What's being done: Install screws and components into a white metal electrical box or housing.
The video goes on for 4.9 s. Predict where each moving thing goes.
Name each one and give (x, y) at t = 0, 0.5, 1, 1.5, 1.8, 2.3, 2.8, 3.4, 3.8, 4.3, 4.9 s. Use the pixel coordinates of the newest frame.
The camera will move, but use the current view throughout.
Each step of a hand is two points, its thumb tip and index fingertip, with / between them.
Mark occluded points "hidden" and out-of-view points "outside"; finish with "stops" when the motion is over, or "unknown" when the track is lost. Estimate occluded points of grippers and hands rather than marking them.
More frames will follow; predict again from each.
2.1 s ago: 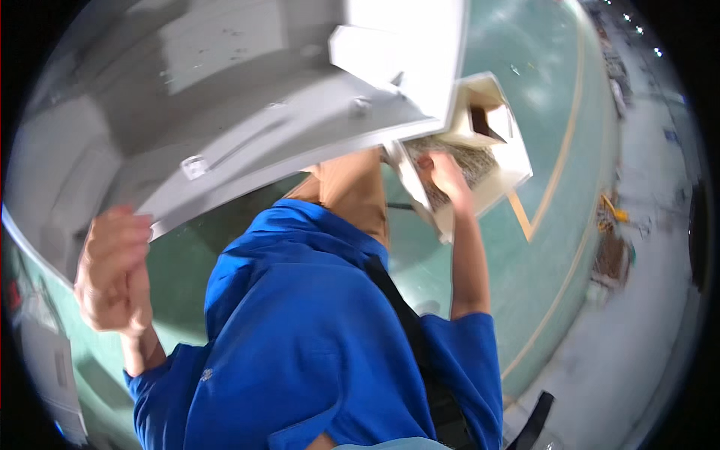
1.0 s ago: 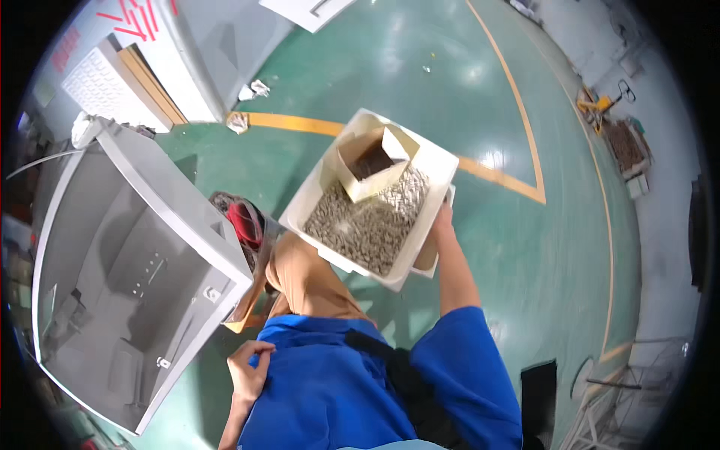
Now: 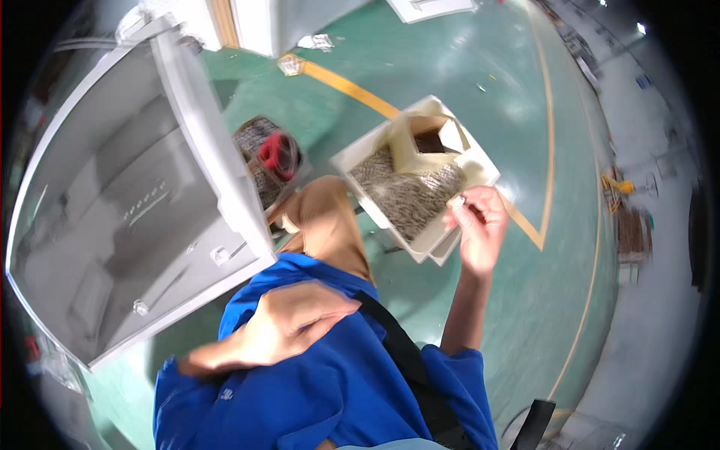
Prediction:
white metal housing: (135, 202) (135, 202) (153, 233) (154, 223) (153, 212) (155, 196) (152, 185) (127, 169) (127, 165) (133, 150) (130, 143)
small screw plug: (459, 201) (245, 257) hidden hidden hidden hidden hidden hidden hidden hidden hidden
left hand: (340, 321)/(352, 306) (206, 269)/(201, 266) (143, 270)/(147, 266) (153, 271)/(156, 266) (154, 264)/(156, 261) (158, 257)/(158, 254) (160, 250)/(157, 246) (202, 154)/(198, 134) (155, 157)/(159, 145) (144, 199)/(147, 196) (139, 195)/(143, 192)
right hand: (457, 204)/(464, 196) (251, 262)/(241, 247) (228, 253)/(209, 249) (229, 238)/(211, 234) (228, 223)/(210, 218) (235, 195)/(216, 190) (242, 172)/(225, 169) (215, 144)/(212, 136) (203, 153)/(194, 138) (206, 144)/(195, 131) (197, 133)/(188, 121)

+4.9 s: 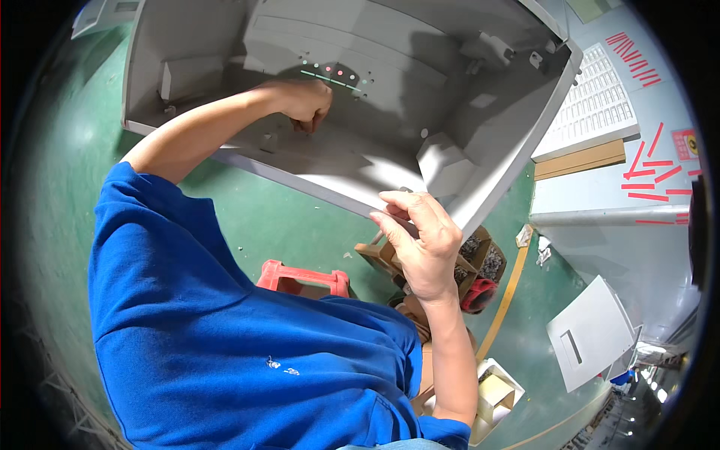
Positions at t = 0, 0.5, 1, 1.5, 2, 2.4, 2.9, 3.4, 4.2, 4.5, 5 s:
white metal housing: (349, 101) (346, 101) (352, 108) (366, 116) (366, 90) (365, 61) (390, 53) (344, 31) (340, 54) stops
left hand: (303, 127)/(308, 129) (302, 125)/(307, 128) (305, 133)/(309, 134) (311, 140)/(312, 138) (338, 94)/(339, 90) (298, 118)/(308, 117) (296, 123)/(298, 121) (278, 109)/(284, 112) (279, 15)/outside (488, 206)/(504, 206) (510, 372)/(516, 374)
right hand: (379, 215)/(390, 199) (379, 216)/(386, 201) (391, 225)/(399, 211) (414, 228)/(420, 213) (419, 208)/(427, 191) (419, 196)/(426, 179) (420, 192)/(425, 177) (393, 189)/(397, 163) (534, 358)/(539, 355) (502, 443)/(500, 440) (486, 416)/(486, 414)

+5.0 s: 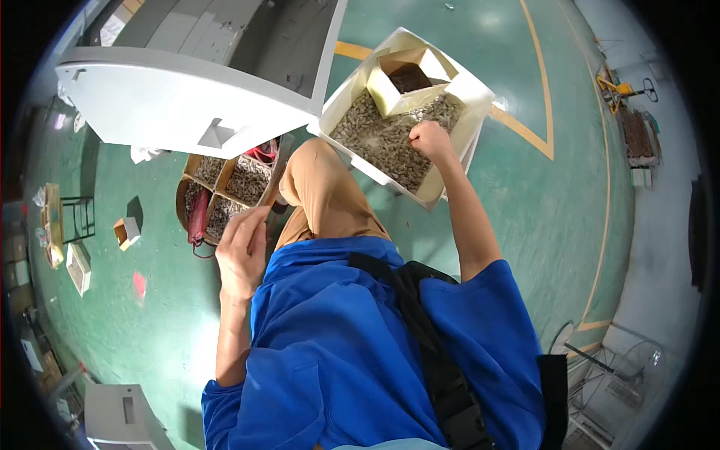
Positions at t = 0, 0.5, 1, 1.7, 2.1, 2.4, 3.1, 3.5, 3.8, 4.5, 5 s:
white metal housing: (202, 73) (202, 73) (202, 73) (191, 98) (200, 85) (187, 125) (191, 129) (186, 146) (171, 174) (150, 215) (155, 243)
small screw plug: hidden hidden hidden (115, 212) (67, 211) (74, 258) (83, 310) (94, 343) (89, 357) (93, 396) (94, 434)
left hand: (259, 224)/(263, 210) (271, 241)/(273, 228) (296, 236)/(295, 222) (120, 240)/(121, 225) (69, 240)/(66, 231) (78, 280)/(72, 277) (115, 346)/(82, 347) (113, 358)/(91, 367) (102, 362)/(89, 381) (91, 398)/(90, 400) (130, 434)/outside
right hand: (415, 142)/(412, 141) (395, 144)/(393, 140) (390, 142)/(393, 134) (231, 184)/(231, 140) (277, 204)/(276, 189) (258, 264)/(269, 243) (317, 257)/(336, 230) (316, 264)/(329, 237) (286, 299)/(299, 266) (252, 349)/(240, 335) (272, 344)/(259, 338)

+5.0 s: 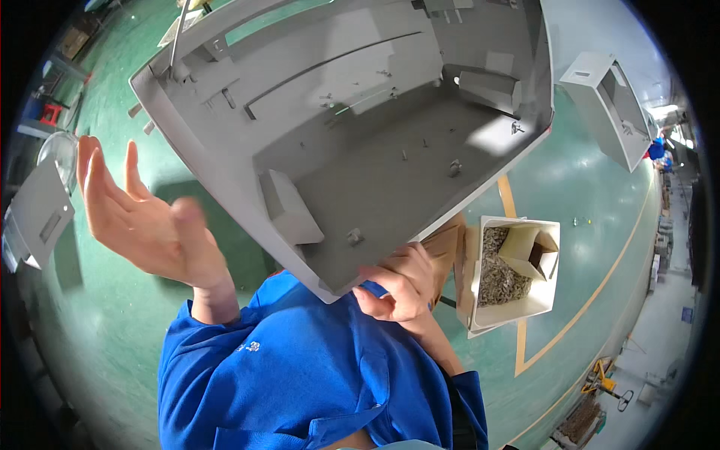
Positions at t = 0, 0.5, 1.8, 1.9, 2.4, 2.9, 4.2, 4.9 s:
white metal housing: (349, 129) (324, 137) (323, 179) (333, 179) (335, 185) (321, 189) (218, 164) (229, 160)
left hand: (186, 181)/(81, 170) (164, 165)/(84, 170) (345, 305)/(348, 291) (366, 304)/(367, 289) (385, 319)/(386, 313) (365, 240)/(365, 236) (68, 195)/(66, 189) (68, 183)/(71, 182)
right hand: (354, 282)/(364, 271) (380, 276)/(383, 279) (488, 291)/(491, 291) (488, 293)/(491, 293) (505, 286)/(507, 285) (420, 241)/(425, 236) (422, 164)/(419, 160) (415, 159)/(411, 155)

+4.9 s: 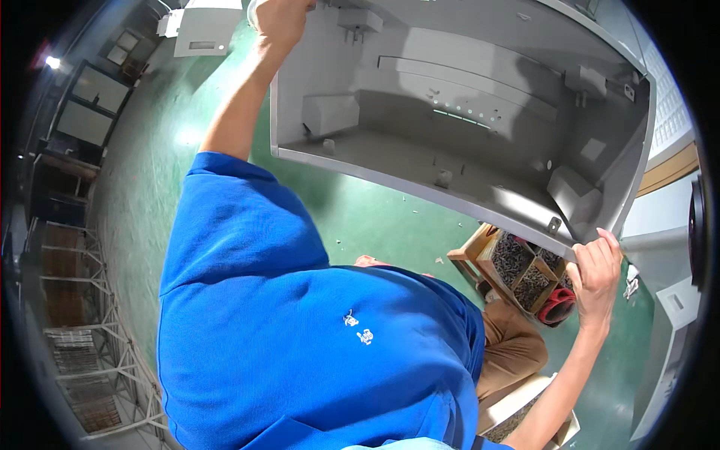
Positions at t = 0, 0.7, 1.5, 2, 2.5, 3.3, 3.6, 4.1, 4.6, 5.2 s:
white metal housing: (461, 124) (470, 114) (387, 44) (335, 39) (368, 55) (402, 62) (365, 49) (312, 33) (325, 47) (345, 42)
left hand: (302, 11)/(303, 14) (309, 5)/(308, 3) (442, 63)/(437, 53) (439, 86)/(426, 81) (463, 115)/(448, 105) (495, 131)/(480, 125) (455, 82)/(441, 105) (381, 115)/(387, 101) (317, 70)/(315, 64) (338, 45)/(332, 42)
right hand: (579, 258)/(582, 251) (564, 244)/(569, 241) (551, 303)/(558, 287) (518, 337)/(526, 330) (522, 340)/(528, 332) (520, 344)/(525, 337) (517, 339)/(522, 331) (509, 342)/(513, 334) (549, 378)/(555, 376) (516, 432)/(519, 431)

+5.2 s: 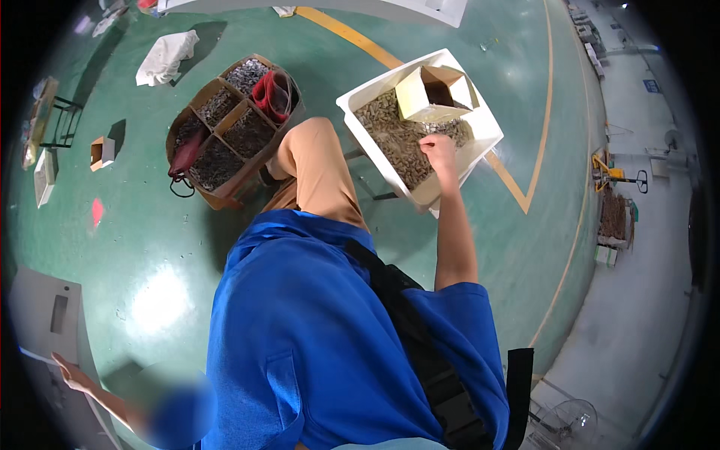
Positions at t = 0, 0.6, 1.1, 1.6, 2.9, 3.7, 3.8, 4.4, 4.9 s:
white metal housing: (54, 343) (52, 345) (63, 359) (73, 368) (64, 391) (70, 389) (71, 391) (76, 401) (76, 402)
left hand: (56, 355)/(56, 354) (65, 384)/(68, 385) (75, 389)/(72, 385) (83, 385)/(76, 381) (89, 375)/(102, 388) (95, 374)/(106, 386) (96, 373)/(106, 384) (84, 365)/(93, 373) (85, 367)/(94, 372)
right hand: (420, 145)/(420, 140) (421, 148)/(423, 144) (418, 146)/(417, 143) (431, 131)/(433, 133) (36, 340)/(37, 336) unknown

